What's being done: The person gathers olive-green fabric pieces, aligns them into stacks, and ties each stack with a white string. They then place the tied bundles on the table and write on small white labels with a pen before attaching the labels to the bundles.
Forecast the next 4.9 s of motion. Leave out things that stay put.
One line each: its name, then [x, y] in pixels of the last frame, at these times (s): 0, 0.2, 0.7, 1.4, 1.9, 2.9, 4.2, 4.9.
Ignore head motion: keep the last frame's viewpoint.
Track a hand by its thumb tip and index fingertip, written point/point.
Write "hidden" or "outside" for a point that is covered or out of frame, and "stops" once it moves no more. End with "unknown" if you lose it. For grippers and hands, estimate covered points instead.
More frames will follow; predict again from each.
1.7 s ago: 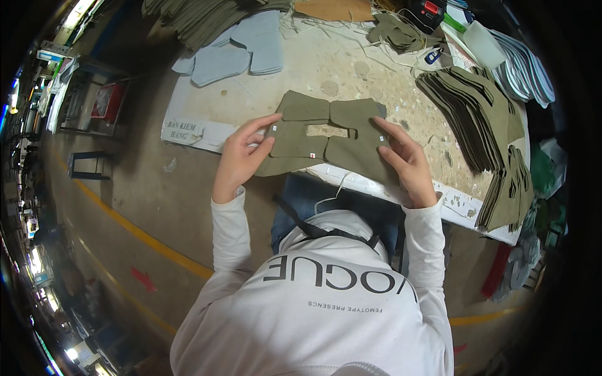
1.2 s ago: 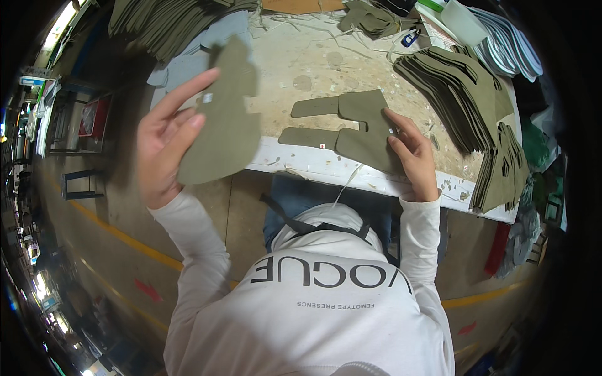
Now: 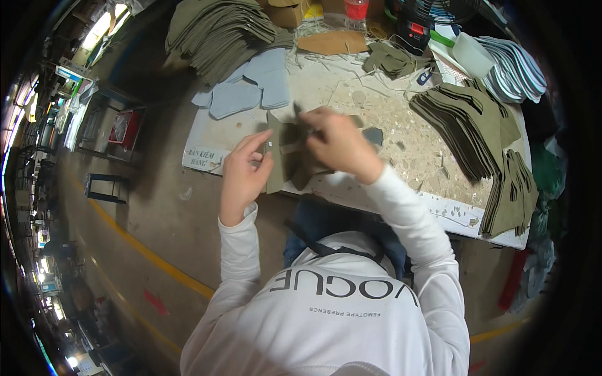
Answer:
olive-green forked fabric piece: [277, 152] [276, 147] [276, 148] [190, 9] hidden hidden hidden hidden
thick stack of olive-green fabric pieces: [466, 127] [466, 127] [466, 127] [466, 127] [466, 127] [465, 117] [445, 167] [445, 167]
white string: [341, 209] [341, 209] [341, 209] [341, 209] [341, 209] hidden [353, 174] [427, 252]
left hand: [264, 158]/[267, 133] [271, 149]/[271, 123] [263, 142]/[270, 117] [172, 11]/[178, 1] [320, 60]/[327, 51] [452, 114]/[439, 132] [368, 176]/[368, 170] [357, 145]/[366, 125]
right hand: [338, 128]/[324, 104] [284, 142]/[273, 122] [343, 158]/[336, 145] [376, 147]/[374, 133] [427, 113]/[420, 101] [484, 124]/[477, 123] [376, 197]/[374, 158] [451, 255]/[452, 257]

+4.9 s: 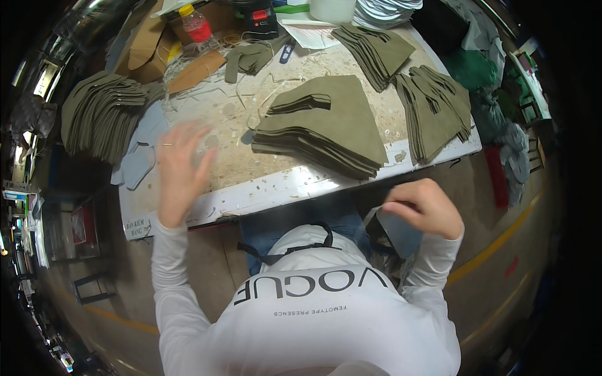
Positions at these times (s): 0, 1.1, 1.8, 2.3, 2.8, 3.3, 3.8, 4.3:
white string: [374, 212] [223, 91] [216, 35] [214, 85] [187, 81] [213, 73] stops
left hand: [229, 161]/[231, 139] [214, 93]/[228, 100] [136, 59]/[159, 48] [184, 43]/[203, 51] [160, 33]/[174, 44] [229, 79]/[226, 95] [198, 72]/[208, 86] [219, 79]/[223, 79]
right hand: [386, 207]/[390, 208] [227, 89]/[233, 82] [215, 19]/[219, 26] [207, 67]/[219, 79] [213, 113]/[227, 121] [212, 73]/[222, 67] [216, 65]/[231, 66] [212, 68]/[221, 77]

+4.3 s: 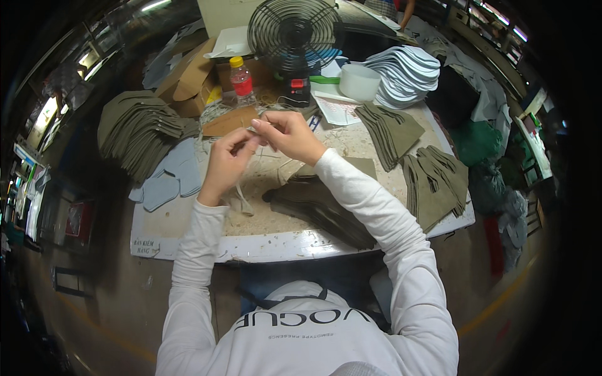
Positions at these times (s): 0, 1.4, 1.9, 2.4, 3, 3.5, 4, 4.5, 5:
white string: [252, 133] [253, 143] [247, 135] [247, 140] [249, 135] [260, 135] [241, 130] [249, 116] [247, 122]
left hand: [257, 140]/[259, 141] [249, 135]/[250, 148] [239, 133]/[251, 137] [243, 140]/[252, 148] [237, 138]/[241, 143] [245, 143]/[243, 154] [236, 134]/[244, 127] [207, 132]/[211, 147] [211, 137]/[214, 149]
right hand: [253, 129]/[259, 138] [254, 144]/[258, 139] [258, 137]/[259, 129] [258, 145]/[251, 136] [264, 130]/[261, 130] [280, 107]/[276, 111] [264, 117]/[266, 117] [284, 94]/[281, 110] [292, 93]/[287, 108]

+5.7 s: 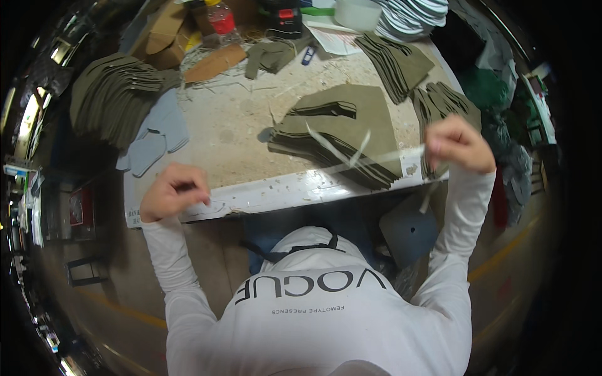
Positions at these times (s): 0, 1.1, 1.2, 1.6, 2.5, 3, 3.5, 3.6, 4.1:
thick stack of olive-green fabric pieces: [346, 132] [353, 126] [352, 124] [346, 119] [341, 124] [343, 132] [350, 130] [349, 128] [358, 125]
white string: [350, 165] [336, 200] [334, 202] [334, 203] [327, 211] [331, 190] [316, 203] [314, 202] [229, 181]
left hand: [206, 193]/[201, 197] [353, 175]/[389, 160] [349, 176]/[384, 158] [345, 177]/[383, 148] [339, 192]/[362, 161] [296, 195]/[288, 188] [297, 201]/[290, 192] [297, 200]/[291, 192] [293, 147]/[291, 140]
right hand: [425, 139]/[430, 158] [384, 195]/[389, 198] [383, 192]/[386, 194] [375, 182]/[371, 181] [369, 147]/[369, 147] [392, 137]/[395, 137] [299, 146]/[296, 123] [295, 144]/[291, 125] [311, 130]/[306, 99]

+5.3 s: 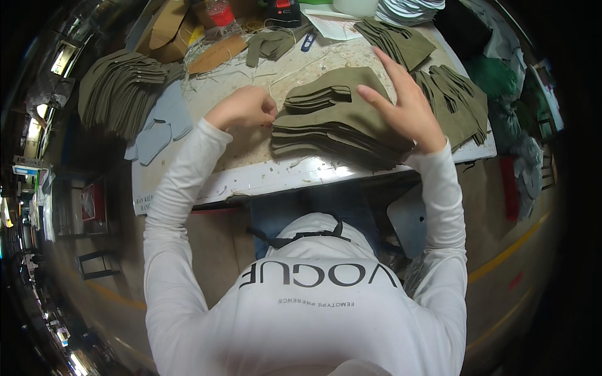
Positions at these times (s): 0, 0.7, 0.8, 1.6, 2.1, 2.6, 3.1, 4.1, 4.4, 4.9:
thick stack of olive-green fabric pieces: [346, 118] [335, 129] [321, 134] stops
white string: [279, 113] [309, 111] [300, 116] [308, 100] [299, 110] [325, 114] [331, 89] [334, 122] [336, 121] [333, 117]
left hand: [267, 120]/[265, 119] [321, 118]/[317, 119] [313, 121]/[308, 121] [301, 107]/[294, 111] [308, 97]/[302, 95] [309, 92]/[311, 97] [322, 89]/[312, 109] [301, 90]/[290, 111] [309, 124]/[302, 115] [321, 105]/[323, 113]
right hand: [354, 105]/[369, 62] [337, 136]/[357, 83] [330, 134]/[352, 88] [421, 87]/[426, 115] [296, 114]/[303, 118] [349, 54]/[320, 83] [343, 118]/[339, 101] [378, 99]/[373, 127] [373, 99]/[367, 128] [358, 78]/[363, 74]

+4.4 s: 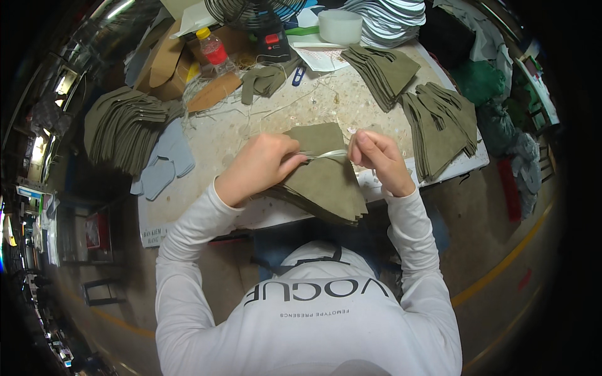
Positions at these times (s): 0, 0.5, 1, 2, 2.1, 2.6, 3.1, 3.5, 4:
thick stack of olive-green fabric pieces: [320, 174] [320, 174] [320, 174] [320, 174] [320, 174] [333, 202] [447, 253] [462, 248] [431, 231]
white string: [327, 155] [325, 151] [311, 144] [316, 154] [312, 153] [300, 171] [408, 261] [483, 253] [426, 225]
left hand: [303, 160]/[295, 152] [312, 142]/[315, 149] [308, 134]/[310, 147] [265, 151]/[262, 157] [238, 148]/[238, 147] [269, 217]/[287, 201] [362, 268]/[376, 243] [383, 193]/[407, 162] [380, 187]/[403, 162]
right hand: [360, 132]/[356, 160] [345, 113]/[349, 108] [330, 152]/[320, 135] [364, 157]/[365, 158] [365, 153]/[362, 154] [300, 240]/[330, 192] [430, 280]/[426, 252] [464, 272]/[463, 252] [429, 231]/[445, 245]

